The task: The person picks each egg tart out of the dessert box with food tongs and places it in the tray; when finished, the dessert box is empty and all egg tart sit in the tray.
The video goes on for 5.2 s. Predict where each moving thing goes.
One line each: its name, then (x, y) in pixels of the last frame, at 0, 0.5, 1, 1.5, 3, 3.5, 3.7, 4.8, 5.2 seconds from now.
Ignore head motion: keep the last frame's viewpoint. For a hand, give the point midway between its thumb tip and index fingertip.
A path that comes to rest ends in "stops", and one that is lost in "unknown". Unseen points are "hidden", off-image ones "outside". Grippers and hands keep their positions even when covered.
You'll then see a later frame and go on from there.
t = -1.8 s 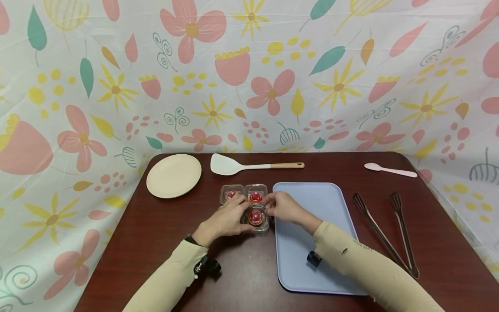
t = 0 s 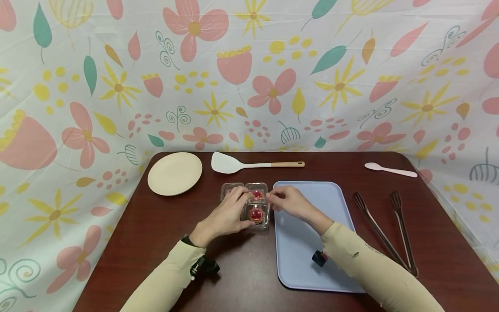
clear plastic domed lid: (257, 211) (256, 210) (256, 210) (256, 211) (256, 217) (256, 223) (257, 227) (257, 239) (257, 240)
left hand: (262, 210) (263, 209) (263, 208) (264, 209) (262, 220) (263, 225) (262, 229) (262, 239) (262, 241)
right hand: (275, 198) (273, 201) (272, 206) (271, 210) (271, 218) (269, 226) (269, 230) (269, 240) (269, 241)

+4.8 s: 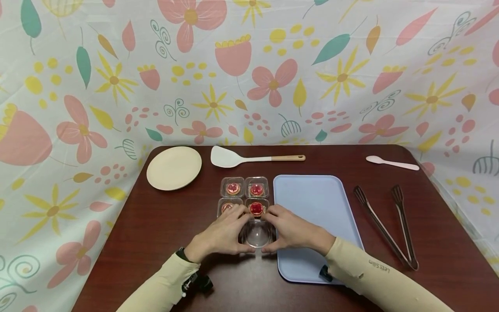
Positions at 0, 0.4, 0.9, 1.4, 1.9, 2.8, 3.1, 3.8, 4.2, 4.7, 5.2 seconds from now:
left hand: (263, 235) (263, 236) (262, 237) (263, 236) (263, 233) (261, 224) (260, 215) (260, 196) (262, 190) (262, 185) (263, 184)
right hand: (269, 235) (269, 236) (269, 238) (269, 237) (269, 234) (270, 214) (270, 205) (271, 185) (274, 177) stops

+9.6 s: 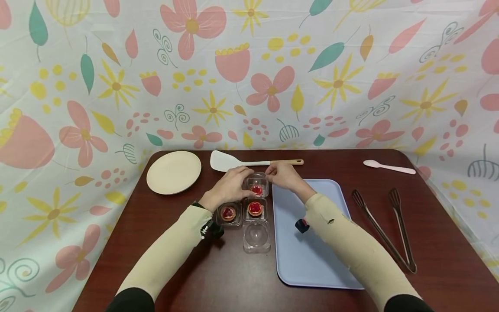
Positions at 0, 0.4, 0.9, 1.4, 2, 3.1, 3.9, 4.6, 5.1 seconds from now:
clear plastic domed lid: (257, 184) (257, 184) (258, 188) (257, 194) (256, 209) (257, 241) (260, 260) (261, 264) (261, 265)
left hand: (263, 182) (264, 185) (265, 189) (265, 196) (265, 205) (266, 243) (266, 261) (266, 266) (266, 266)
right hand: (274, 176) (275, 177) (276, 179) (275, 194) (274, 207) (276, 243) (274, 260) (275, 264) (275, 266)

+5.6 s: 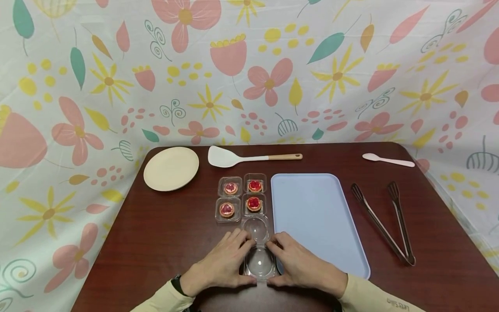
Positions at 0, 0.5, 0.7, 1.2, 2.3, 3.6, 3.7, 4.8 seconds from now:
left hand: (265, 263) (264, 264) (263, 261) (254, 238) (241, 215) (235, 207) stops
right hand: (274, 262) (274, 263) (273, 257) (263, 231) (246, 202) stops

